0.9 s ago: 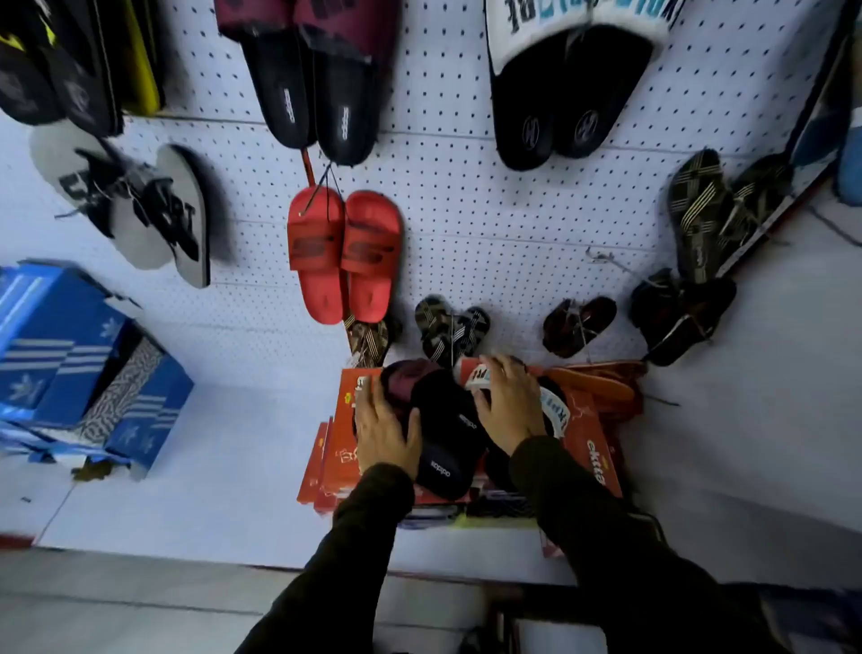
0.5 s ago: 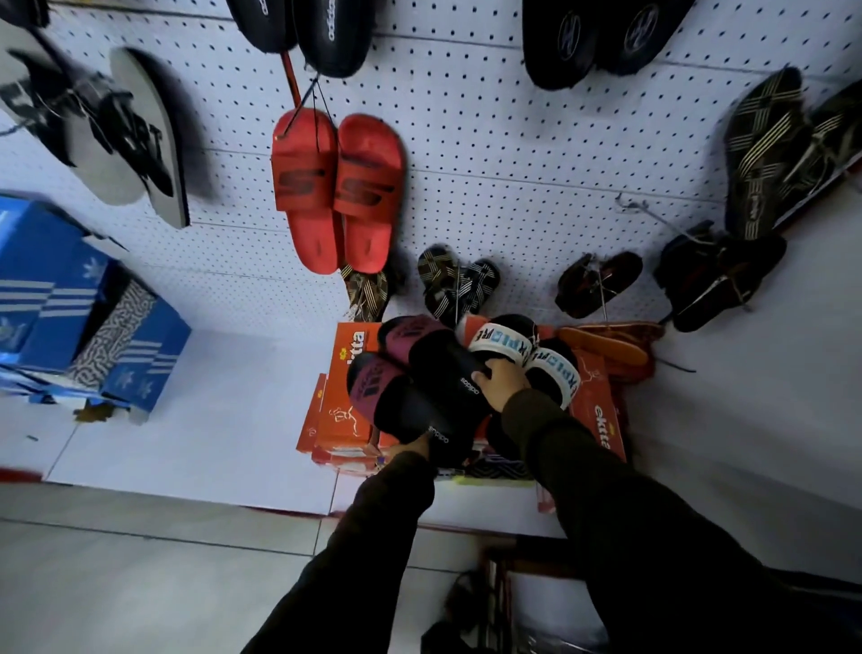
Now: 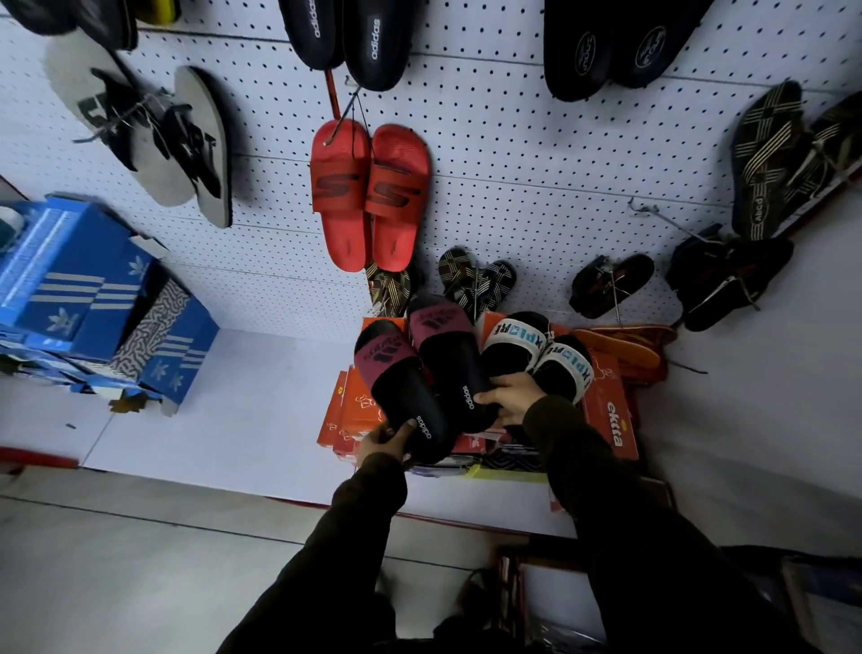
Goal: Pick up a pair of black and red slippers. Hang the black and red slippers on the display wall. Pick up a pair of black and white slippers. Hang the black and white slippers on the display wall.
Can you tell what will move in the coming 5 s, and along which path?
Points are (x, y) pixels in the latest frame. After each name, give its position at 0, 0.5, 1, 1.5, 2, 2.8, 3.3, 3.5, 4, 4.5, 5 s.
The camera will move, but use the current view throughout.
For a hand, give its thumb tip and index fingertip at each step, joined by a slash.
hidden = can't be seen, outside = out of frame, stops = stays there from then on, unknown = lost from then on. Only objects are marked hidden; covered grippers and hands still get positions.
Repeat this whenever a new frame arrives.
pair of black and maroon Adidas slides: (426, 376) (386, 247) outside outside outside outside stops
pair of black and white Explore slides: (536, 373) (536, 373) (536, 373) (536, 373) (536, 373) (532, 369) (536, 376) (538, 383) (560, 298) (694, 40) outside
left hand: (416, 423)/(404, 426) (352, 315)/(334, 297) (257, 81)/(229, 46) outside (266, 74)/(247, 55) (470, 374)/(456, 357) (490, 397)/(474, 391) (488, 409)/(472, 402) (484, 353)/(468, 336) (532, 180)/(512, 152) outside
right hand: (475, 402)/(476, 389) (441, 318)/(453, 293) (407, 99)/(431, 66) (374, 16)/outside (380, 110)/(402, 91) (532, 400)/(565, 403) (534, 436)/(542, 430) (543, 443)/(545, 435) (573, 370)/(581, 345) (674, 206)/(701, 165) (768, 50)/(792, 6)

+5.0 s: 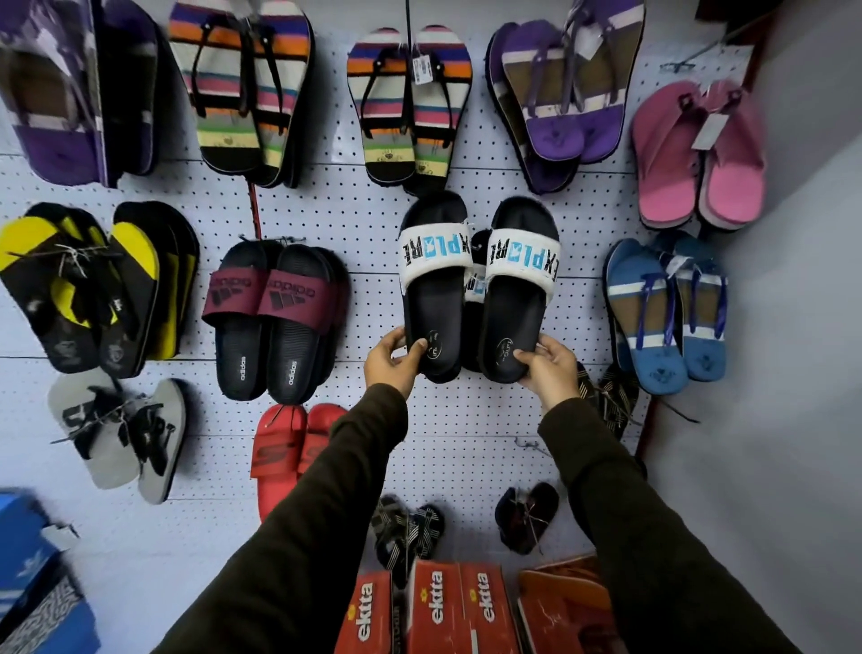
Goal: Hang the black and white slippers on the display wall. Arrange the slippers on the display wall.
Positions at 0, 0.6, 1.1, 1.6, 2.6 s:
pair of black and maroon Adidas slides: (272, 320) (272, 320) (272, 320) (272, 320) (256, 312)
pair of black and white Explore slides: (477, 286) (467, 313) (459, 302) (446, 301) (421, 301)
left hand: (422, 343)/(407, 331) (429, 336)/(400, 312) (460, 319)/(451, 284) (360, 315)/(356, 282) (250, 325)/(239, 292)
right hand: (517, 361)/(524, 341) (501, 334)/(528, 295) (477, 320)/(488, 284) (409, 320)/(422, 293) (267, 324)/(282, 287)

